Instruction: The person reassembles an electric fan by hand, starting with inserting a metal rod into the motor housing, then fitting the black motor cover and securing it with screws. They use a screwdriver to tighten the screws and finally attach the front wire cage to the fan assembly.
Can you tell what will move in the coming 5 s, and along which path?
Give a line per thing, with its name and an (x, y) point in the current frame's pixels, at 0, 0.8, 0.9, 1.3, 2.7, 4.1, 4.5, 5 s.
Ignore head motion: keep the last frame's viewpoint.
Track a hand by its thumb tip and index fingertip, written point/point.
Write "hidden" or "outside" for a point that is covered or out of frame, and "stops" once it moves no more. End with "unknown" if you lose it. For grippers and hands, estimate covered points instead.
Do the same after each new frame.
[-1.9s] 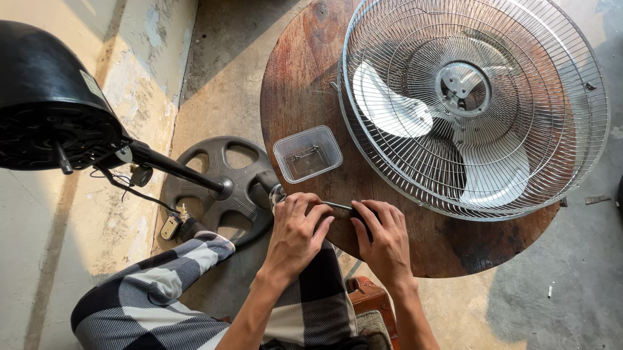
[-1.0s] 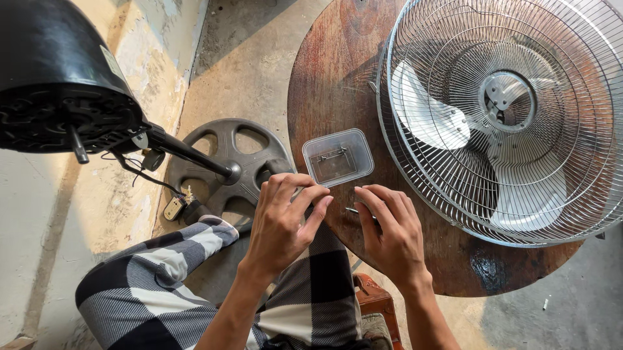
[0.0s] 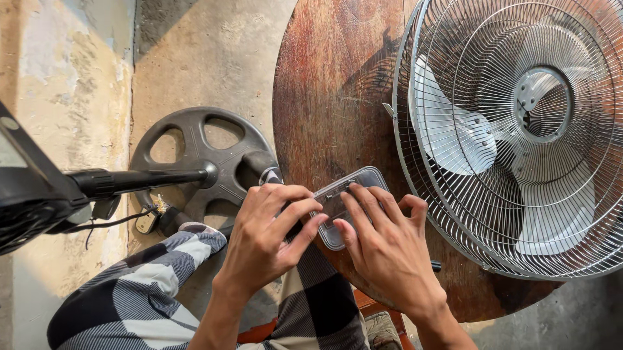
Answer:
small metal screw: hidden hidden hidden hidden hidden (332, 235) (284, 277) (194, 322)
left hand: (322, 222)/(315, 209) (328, 229)/(319, 212) (327, 229)/(319, 212) (327, 229)/(318, 213) (323, 225)/(317, 209) (329, 240)/(320, 218) (285, 281)/(273, 271) (208, 319)/(185, 316)
right hand: (344, 225)/(349, 195) (343, 225)/(350, 197) (343, 224)/(350, 201) (344, 223)/(351, 204) (334, 230)/(349, 199) (351, 283)/(336, 228) (319, 345)/(292, 281) outside/(204, 319)

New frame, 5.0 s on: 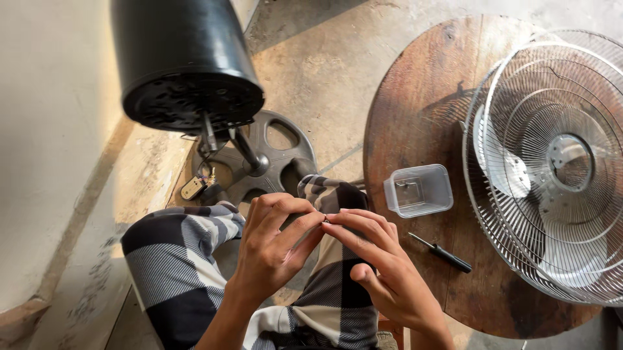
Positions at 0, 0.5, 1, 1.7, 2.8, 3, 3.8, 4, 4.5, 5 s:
small metal screw: (324, 221) (259, 213) (227, 185) (236, 148) hidden hidden hidden hidden hidden hidden
black motor cover: (183, 39) (183, 39) (183, 39) (183, 39) (191, 59) (187, 54) (193, 41) (194, 35) (190, 39) (202, 46)
fan stand with motor: (193, 101) (193, 101) (193, 101) (193, 101) (228, 104) (224, 99) (229, 92) (229, 85) (228, 94) (246, 96)
left hand: (323, 229)/(319, 214) (257, 222)/(249, 210) (229, 197)/(219, 182) (197, 133)/(219, 135) (198, 148)/(150, 109) (189, 126)/(152, 95) (205, 133)/(161, 86) (201, 120)/(171, 85) (200, 126)/(182, 114) (178, 118)/(203, 117)
right hand: (346, 269)/(328, 223) (269, 229)/(264, 208) (233, 189)/(231, 177) (244, 151)/(242, 145) (300, 108)/(303, 96) (287, 100)/(285, 95) (284, 104)/(284, 98) (282, 100)/(284, 98) (273, 112)/(273, 108) (235, 148)/(237, 139)

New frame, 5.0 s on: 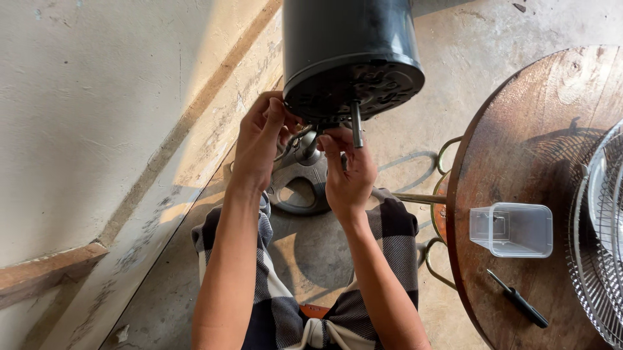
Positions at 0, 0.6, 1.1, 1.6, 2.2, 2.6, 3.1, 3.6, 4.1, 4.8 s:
small metal screw: hidden (317, 131) (320, 133) (317, 134) hidden hidden hidden hidden (388, 201) (458, 127)
black motor cover: (349, 29) (453, 116) stops
left hand: (278, 99)/(296, 101) (315, 126)/(308, 115) (317, 131)/(307, 113) (293, 121)/(305, 128) (287, 98)/(303, 83) (279, 108)/(299, 96) (291, 114)/(289, 109) (285, 118)/(273, 99) (379, 212)/(381, 196) (445, 128)/(446, 126)
right hand: (326, 141)/(329, 132) (324, 138)/(326, 130) (327, 137)/(328, 131) (327, 136)/(328, 131) (407, 96)/(411, 84) (391, 115)/(395, 104) (386, 154)/(380, 152) (391, 166)/(385, 165) (400, 199)/(398, 192) (476, 130)/(469, 120)

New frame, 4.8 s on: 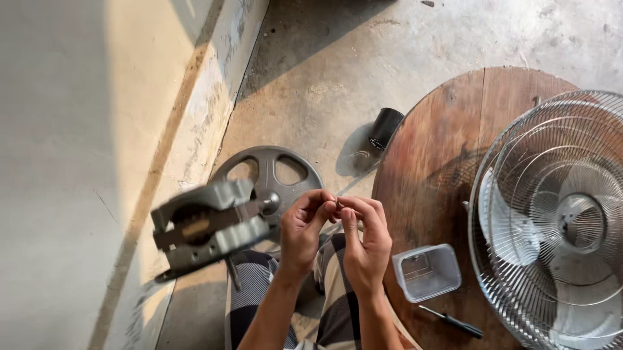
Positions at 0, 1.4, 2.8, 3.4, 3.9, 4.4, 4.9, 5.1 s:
black motor cover: (386, 128) (386, 128) (386, 128) (386, 128) (386, 128) (401, 112) (378, 118) (404, 97)
left hand: (332, 203)/(334, 198) outside outside outside (420, 53)/(426, 52) (411, 77)/(413, 77) (411, 72)/(413, 72) (425, 63)/(426, 66)
right hand: (346, 209)/(341, 199) outside outside (489, 27)/(498, 40) (428, 81)/(430, 87) (402, 100)/(408, 96) (386, 115)/(384, 112) (395, 106)/(397, 102)

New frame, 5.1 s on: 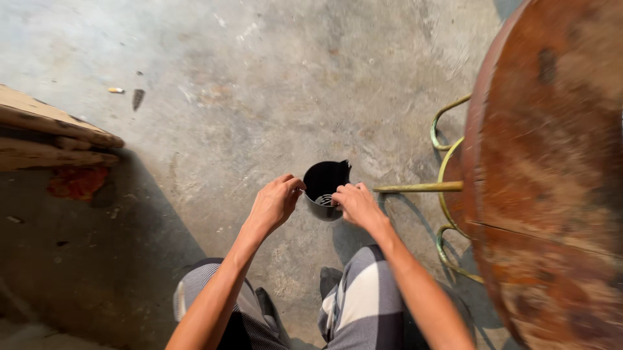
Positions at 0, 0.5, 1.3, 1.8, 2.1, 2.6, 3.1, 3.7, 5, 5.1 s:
black motor cover: (326, 190) (347, 176) (390, 193) (367, 227) (382, 224) (386, 217) (407, 219) (415, 286) outside outside
left hand: (299, 190)/(301, 186) (290, 246)/(294, 223) unknown
right hand: (342, 206)/(336, 204) (383, 310)/(388, 307) unknown

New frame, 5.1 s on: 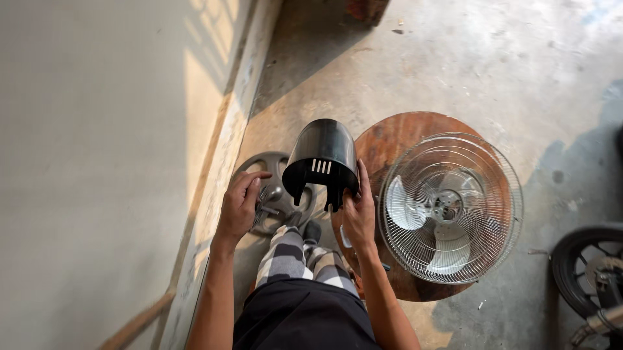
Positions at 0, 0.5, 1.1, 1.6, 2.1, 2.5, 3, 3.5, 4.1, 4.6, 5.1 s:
black motor cover: (322, 158) (261, 178) (239, 152) (238, 135) (242, 143) (232, 145) (230, 153) (229, 152) (229, 147) (233, 151) (236, 152)
fan stand with motor: (270, 199) (270, 199) (273, 211) (276, 196) (269, 171) (277, 166) (278, 163) (280, 152) (283, 152) (284, 157) (286, 157)
black wire with beige switch: hidden hidden (202, 232) hidden hidden hidden hidden (235, 204) (197, 195) (223, 193) (222, 209)
left hand: (258, 178)/(269, 175) (217, 251)/(228, 247) (260, 235)/(235, 235) (250, 221)/(228, 210) (237, 212)/(216, 203) (206, 201)/(207, 172) (205, 204)/(216, 185) (246, 204)/(239, 188) (212, 190)/(206, 191) (234, 193)/(225, 188) (233, 208)/(220, 190)
right hand: (345, 189)/(359, 160) (294, 199)/(295, 169) (269, 172)/(270, 147) (267, 157)/(269, 134) (271, 159)/(271, 141) (262, 169)/(265, 143) (265, 172)/(261, 150) (264, 171)/(260, 150) (265, 171)/(265, 149) (266, 181)/(270, 153) (270, 181)/(273, 155)

